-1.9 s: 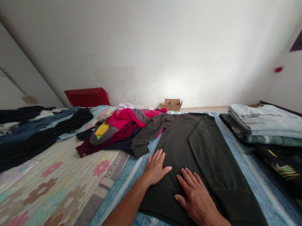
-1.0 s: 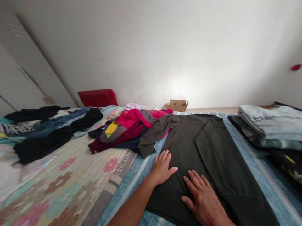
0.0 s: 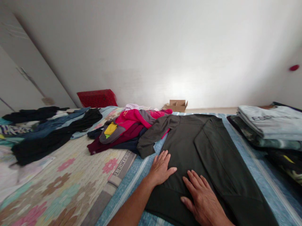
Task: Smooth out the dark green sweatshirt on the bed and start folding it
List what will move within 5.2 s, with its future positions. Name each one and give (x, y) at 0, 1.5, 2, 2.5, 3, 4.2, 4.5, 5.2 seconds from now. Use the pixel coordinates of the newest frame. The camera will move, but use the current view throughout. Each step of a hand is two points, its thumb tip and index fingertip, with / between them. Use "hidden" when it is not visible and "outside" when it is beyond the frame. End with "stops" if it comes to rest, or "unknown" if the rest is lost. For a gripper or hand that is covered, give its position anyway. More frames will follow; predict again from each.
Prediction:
dark green sweatshirt: (190, 155) (190, 155) (190, 156) (190, 156) (189, 155) (189, 152) (189, 151) (189, 143)

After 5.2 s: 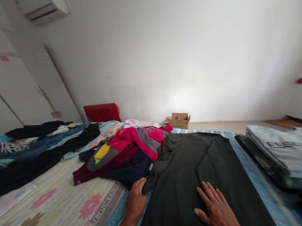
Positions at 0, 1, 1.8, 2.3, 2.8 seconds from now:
dark green sweatshirt: (193, 175) (196, 173) (200, 173) (202, 174) (203, 175)
left hand: (142, 190)/(148, 180) outside/(191, 222) (186, 174)/(182, 165) (193, 181)/(190, 185) (171, 189)/(171, 184)
right hand: (196, 209)/(197, 190) (203, 209)/(197, 189) (203, 207)/(197, 187) (206, 203)/(200, 181) (210, 205)/(192, 181)

